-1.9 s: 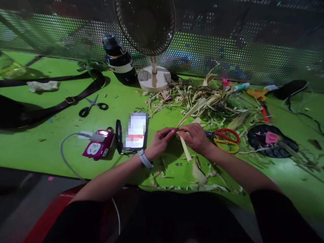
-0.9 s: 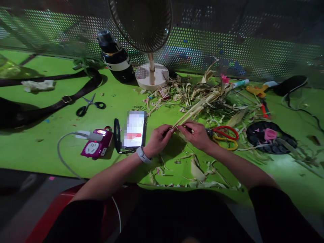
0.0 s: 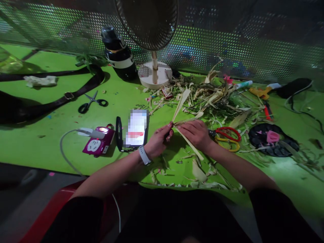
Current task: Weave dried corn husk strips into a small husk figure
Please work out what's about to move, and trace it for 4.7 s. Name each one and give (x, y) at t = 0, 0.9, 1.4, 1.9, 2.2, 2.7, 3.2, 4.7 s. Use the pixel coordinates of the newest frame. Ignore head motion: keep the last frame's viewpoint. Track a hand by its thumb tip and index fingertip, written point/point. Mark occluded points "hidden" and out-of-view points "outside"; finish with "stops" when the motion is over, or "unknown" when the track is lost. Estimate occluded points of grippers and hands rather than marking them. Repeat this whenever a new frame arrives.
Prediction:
partly woven corn husk figure: (173, 125) (178, 129) (177, 129) (179, 128) (176, 125) (175, 126) (173, 124) (178, 130)
left hand: (175, 125)/(174, 129) (180, 130)/(181, 134) (177, 129)/(178, 131) (179, 132)/(180, 130) (176, 128)/(176, 128) (176, 126)/(175, 128) (174, 124)/(173, 126) (180, 129)/(178, 132)
right hand: (182, 133)/(176, 131) (182, 135)/(177, 136) (179, 132)/(178, 131) (180, 127)/(182, 128) (179, 129)/(179, 128) (180, 132)/(178, 131) (184, 129)/(177, 127) (184, 138)/(177, 136)

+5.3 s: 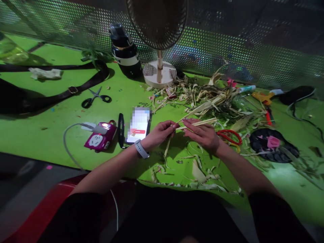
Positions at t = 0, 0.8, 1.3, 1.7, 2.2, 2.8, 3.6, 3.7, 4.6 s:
partly woven corn husk figure: (178, 128) (177, 124) (184, 131) (185, 131) (182, 128) (182, 129) (183, 132) (183, 130) (182, 129)
left hand: (180, 126)/(178, 131) (178, 125)/(175, 130) (182, 137)/(184, 136) (184, 138)/(182, 136) (181, 132)/(179, 131) (182, 133)/(180, 133) (185, 135)/(182, 135) (186, 135)/(182, 135) (183, 130)/(178, 131)
right hand: (187, 137)/(181, 135) (184, 137)/(180, 134) (186, 129)/(184, 129) (186, 129)/(184, 129) (187, 130)/(185, 129) (201, 139)/(195, 123) (188, 130)/(183, 115) (187, 132)/(184, 114) (208, 112)/(204, 120)

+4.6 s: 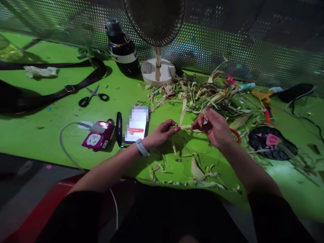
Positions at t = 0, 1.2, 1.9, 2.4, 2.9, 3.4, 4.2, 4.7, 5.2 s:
partly woven corn husk figure: (180, 128) (183, 130) (182, 129) (182, 129) (181, 131) (182, 133) (182, 136) (179, 137) (178, 136)
left hand: (181, 129)/(177, 130) (184, 135)/(181, 134) (183, 133)/(179, 132) (183, 134)/(179, 133) (183, 135)/(181, 133) (185, 137)/(182, 136) (185, 142)/(182, 141) stops
right hand: (206, 110)/(203, 119) (190, 131)/(184, 125) (189, 127)/(187, 128) (186, 129)/(184, 130) (185, 131)/(183, 132) (186, 132)/(182, 132) (184, 135)/(184, 135) (183, 135)/(181, 136) (182, 136)/(179, 136)

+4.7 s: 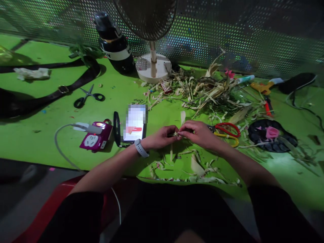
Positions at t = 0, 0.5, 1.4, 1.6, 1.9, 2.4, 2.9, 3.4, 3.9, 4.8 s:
partly woven corn husk figure: (178, 134) (177, 133) (177, 133) (177, 133) (177, 133) (176, 134) (177, 136) (178, 133) (179, 132) (174, 120)
left hand: (183, 139)/(181, 137) (183, 139)/(180, 137) (183, 140)/(180, 137) (183, 140)/(179, 136) (183, 140)/(179, 137) (183, 141)/(178, 138) (183, 142)/(179, 140) (182, 140)/(178, 137) (181, 139)/(177, 135) (175, 123)/(174, 119)

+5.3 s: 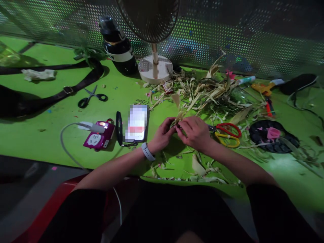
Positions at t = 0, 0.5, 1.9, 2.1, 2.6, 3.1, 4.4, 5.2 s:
partly woven corn husk figure: (178, 120) (180, 122) (180, 124) (182, 123) (183, 122) (186, 123) (181, 130) (179, 134)
left hand: (180, 127)/(179, 121) (179, 131)/(181, 124) (177, 125)/(177, 124) (176, 123)/(174, 123) (179, 130)/(177, 131) (184, 130)/(178, 132) (185, 134)/(186, 133) (183, 132)/(182, 138)
right hand: (178, 129)/(179, 126) (181, 126)/(180, 127) (182, 118)/(181, 122) (180, 120)/(182, 123) (183, 117)/(185, 121) (180, 128)/(182, 125) (184, 116)/(173, 118) (195, 116)/(172, 116)

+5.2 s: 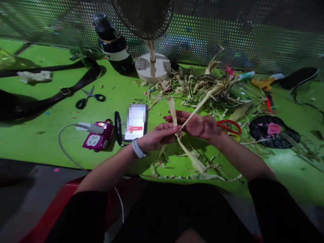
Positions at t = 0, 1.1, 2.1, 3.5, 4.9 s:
partly woven corn husk figure: (178, 132) (172, 121) (171, 118) (178, 122) (178, 130)
left hand: (181, 130)/(181, 136) (176, 119)/(176, 123) (170, 114)/(175, 120) (177, 123)/(179, 118) (176, 122)/(171, 131)
right hand: (194, 113)/(171, 114) (180, 118)/(181, 121) (181, 129)/(182, 130) (178, 122)/(179, 125) (180, 128)/(179, 127)

